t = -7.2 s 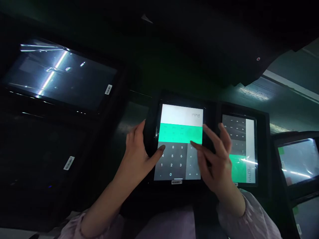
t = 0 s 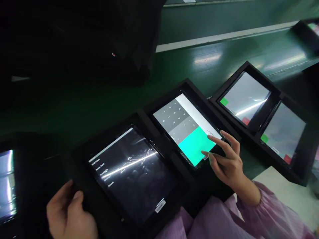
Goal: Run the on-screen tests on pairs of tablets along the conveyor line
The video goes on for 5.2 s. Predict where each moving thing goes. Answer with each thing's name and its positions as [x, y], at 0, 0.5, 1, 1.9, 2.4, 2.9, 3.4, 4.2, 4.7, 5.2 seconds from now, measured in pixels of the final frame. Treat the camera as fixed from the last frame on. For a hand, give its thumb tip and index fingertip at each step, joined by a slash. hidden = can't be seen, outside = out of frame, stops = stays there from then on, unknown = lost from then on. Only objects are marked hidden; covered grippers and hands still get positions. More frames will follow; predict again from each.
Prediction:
right hand: [210, 154]/[202, 156] [226, 151]/[228, 163] [227, 136]/[222, 135] [192, 121]/[181, 118] [196, 121]/[186, 121] [186, 125]/[179, 126] [185, 122]/[180, 124] [175, 110]/[171, 102] [179, 110]/[180, 117] [183, 112]/[179, 117]

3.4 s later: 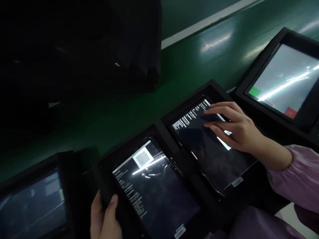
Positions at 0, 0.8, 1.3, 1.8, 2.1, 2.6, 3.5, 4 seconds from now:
left hand: [113, 192]/[103, 187] [115, 186]/[103, 186] [115, 188]/[104, 185] [126, 192]/[104, 184] [116, 199]/[103, 184] [111, 192]/[101, 180] [109, 188]/[100, 178] [115, 193]/[98, 178]
right hand: [211, 127]/[204, 129] [195, 113]/[188, 103] [201, 114]/[202, 121] [211, 119]/[203, 122] [210, 123]/[203, 126] [207, 125]/[201, 126] [198, 129]/[188, 125] [208, 132]/[199, 131]

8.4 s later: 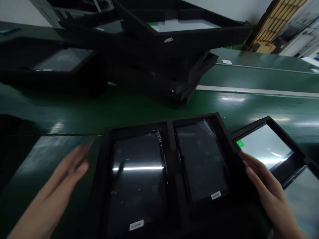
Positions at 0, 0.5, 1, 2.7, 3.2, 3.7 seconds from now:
black foam tray holding two tablets: [173, 169] [173, 167] [169, 164] stops
left hand: [94, 160]/[90, 147] [102, 162]/[99, 154] [122, 157]/[103, 135] unknown
right hand: [244, 167]/[240, 153] [245, 185]/[241, 171] [253, 190]/[241, 181] [225, 169]/[219, 160] [204, 136]/[209, 131] [204, 142]/[210, 140]

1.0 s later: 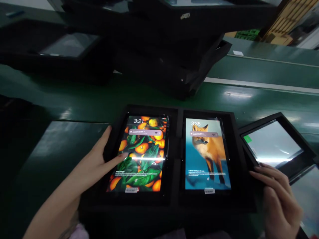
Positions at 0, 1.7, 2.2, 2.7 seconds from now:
right hand: [259, 184]/[247, 175] [231, 162]/[225, 153] [211, 129]/[215, 125] [210, 135]/[215, 134]

